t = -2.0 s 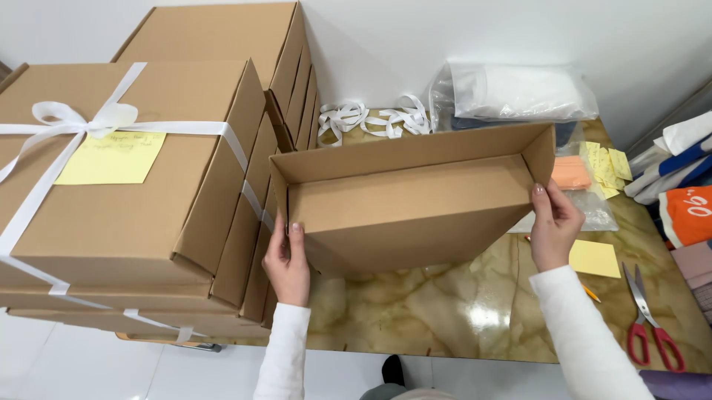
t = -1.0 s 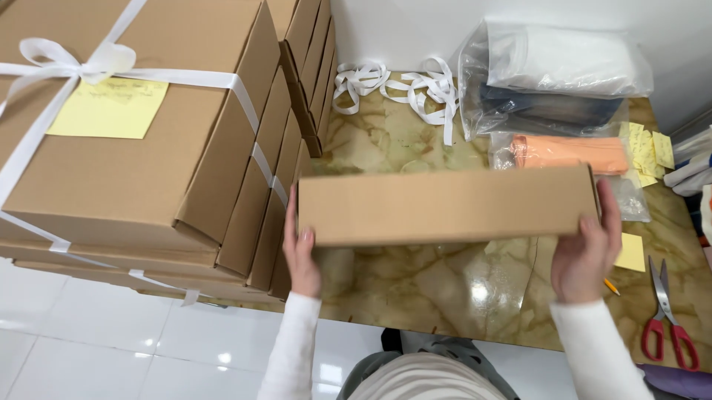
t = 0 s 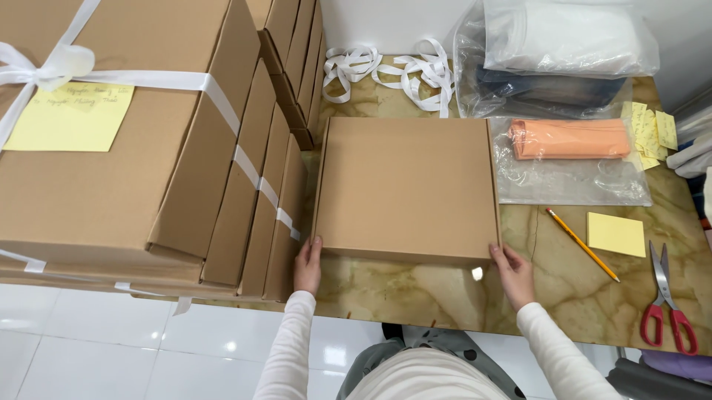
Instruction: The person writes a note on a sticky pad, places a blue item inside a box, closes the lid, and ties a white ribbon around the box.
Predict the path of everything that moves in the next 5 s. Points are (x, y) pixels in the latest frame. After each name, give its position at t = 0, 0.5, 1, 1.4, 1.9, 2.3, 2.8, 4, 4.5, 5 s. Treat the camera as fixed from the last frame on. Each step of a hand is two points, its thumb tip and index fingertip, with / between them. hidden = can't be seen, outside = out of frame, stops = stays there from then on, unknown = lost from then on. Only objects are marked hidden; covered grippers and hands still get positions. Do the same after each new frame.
white ribbon: (419, 76) (419, 76) (428, 62) (435, 111) (467, 239) (434, 267) (429, 241) (470, 217) (505, 237) (400, 216)
left hand: (318, 238)/(314, 234) (336, 212)/(328, 196) (392, 175)/(398, 167) (430, 159)/(428, 127) (402, 239)/(408, 238) (412, 249)/(415, 254) (368, 249)/(373, 253) (326, 209)/(325, 228) (368, 189)/(360, 203) (349, 183)/(353, 197)
right hand: (496, 247)/(491, 243) (501, 154)/(504, 141) (423, 104)/(429, 96) (443, 165)/(439, 168) (530, 269)/(525, 267) (475, 266)/(472, 222) (512, 216)/(503, 216) (640, 209)/(641, 221) unknown

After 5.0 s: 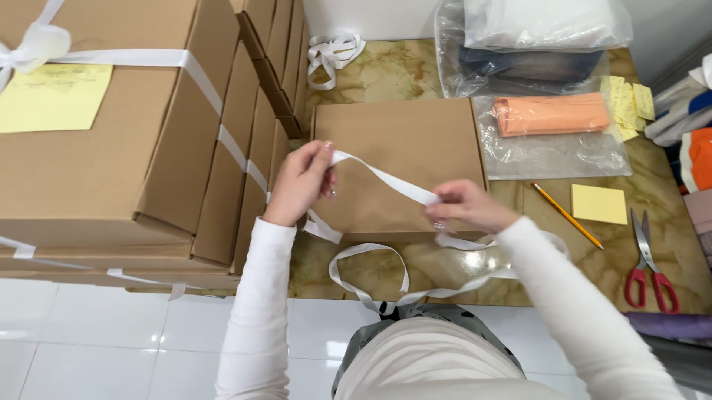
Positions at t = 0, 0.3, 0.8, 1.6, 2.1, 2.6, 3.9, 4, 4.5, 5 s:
brown cardboard box: (397, 169) (397, 169) (397, 169) (397, 169) (397, 169) (397, 169) (397, 169) (397, 169) (419, 227) (419, 224)
white ribbon: (389, 181) (426, 194) (474, 166) (466, 170) (414, 164) (393, 153) (409, 229) (411, 227) (416, 218) (415, 208)
left hand: (334, 150)/(340, 166) (359, 162)/(344, 152) (368, 147)/(369, 160) (436, 161)/(434, 182) (306, 149)/(296, 153) (306, 153)/(301, 161) (290, 246)/(289, 254) (296, 238)/(291, 243) (318, 239)/(316, 235) (316, 229)/(315, 233)
right hand: (431, 213)/(424, 212) (491, 207)/(490, 218) (591, 195)/(584, 206) (497, 175)/(504, 186) (523, 164)/(520, 171) (478, 149)/(480, 157) (512, 204)/(511, 208) (510, 206)/(509, 210) (506, 204)/(502, 203) (505, 201)/(500, 203)

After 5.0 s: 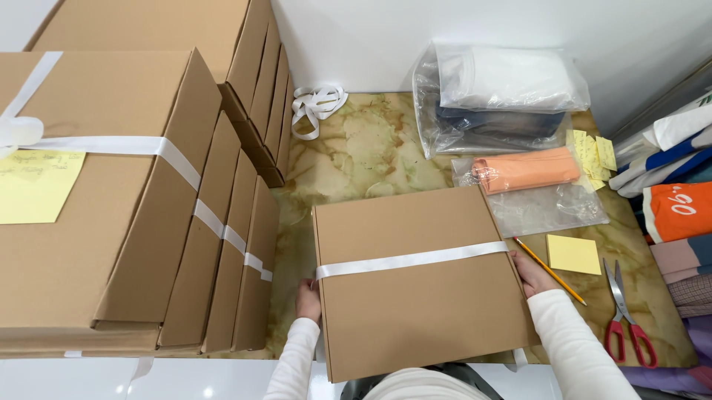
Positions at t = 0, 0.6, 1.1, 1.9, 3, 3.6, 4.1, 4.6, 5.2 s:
brown cardboard box: (421, 278) (444, 209) (456, 232) (417, 275) (417, 275) (420, 279) (432, 282) stops
white ribbon: (415, 259) (426, 256) (329, 317) (311, 286) (514, 301) (307, 302) (305, 303) (539, 256) (553, 147)
left hand: (316, 278)/(315, 281) (303, 197)/(307, 193) (316, 194)/(320, 195) (293, 285)/(298, 286) (313, 289)/(315, 293) (314, 295)/(318, 302) (320, 290)/(323, 291) (320, 243)/(327, 233) (429, 66)/(440, 54)
right hand: (503, 254)/(497, 255) (580, 214)/(574, 189) (565, 217)/(556, 202) (531, 282)/(519, 276) (515, 304)/(519, 309) (498, 279)/(496, 283) (522, 276)/(525, 273) (564, 239)/(566, 228) (582, 72)/(573, 52)

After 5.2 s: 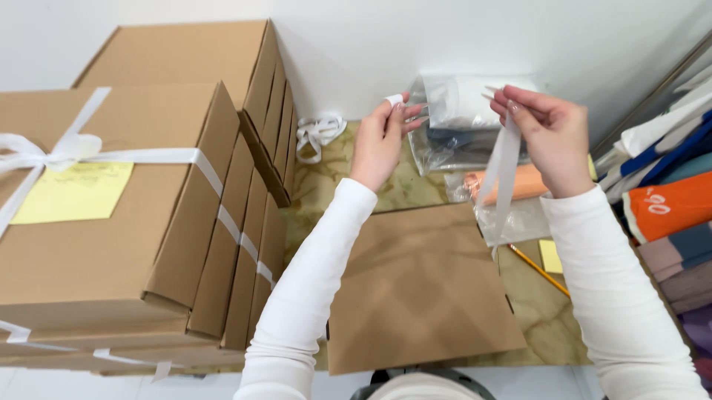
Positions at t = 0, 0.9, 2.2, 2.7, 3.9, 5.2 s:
white ribbon: (503, 161) (447, 62) outside outside outside (391, 248)
left hand: (399, 108)/(408, 99) (401, 3)/(423, 6) outside outside outside (358, 274)/(338, 279)
right hand: (512, 104)/(504, 91) outside outside outside outside (447, 263)/(459, 247)

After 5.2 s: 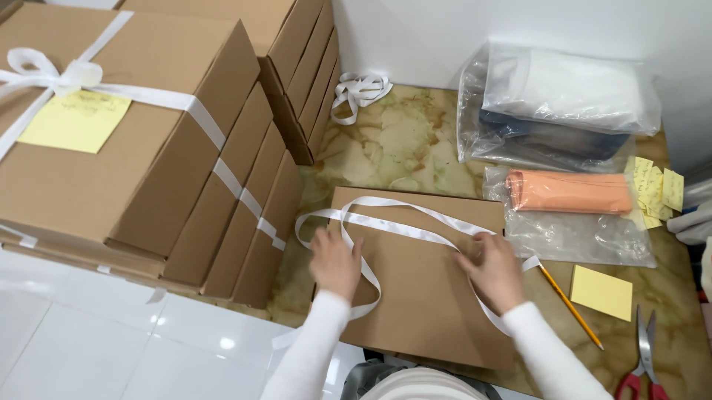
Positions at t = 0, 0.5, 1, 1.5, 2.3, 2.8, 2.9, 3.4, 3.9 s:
white ribbon: (400, 226) (398, 241) (429, 263) (430, 273) (417, 278) (415, 279) (420, 281) (405, 290) (398, 281)
left hand: (358, 245)/(337, 245) (314, 261)/(324, 263) (269, 312)/(275, 316) (410, 288)/(399, 275) (375, 268)/(377, 273) (364, 296)/(366, 308) (366, 305)/(370, 316) (375, 350)/(382, 354) (371, 339)/(378, 343)
right hand: (458, 256)/(477, 241) (492, 265)/(495, 264) (543, 279)/(547, 273) (496, 293)/(509, 283) (514, 312)/(517, 318) (519, 262)/(514, 261) (499, 241)/(494, 239) (406, 201)/(405, 201) (414, 194)/(416, 194)

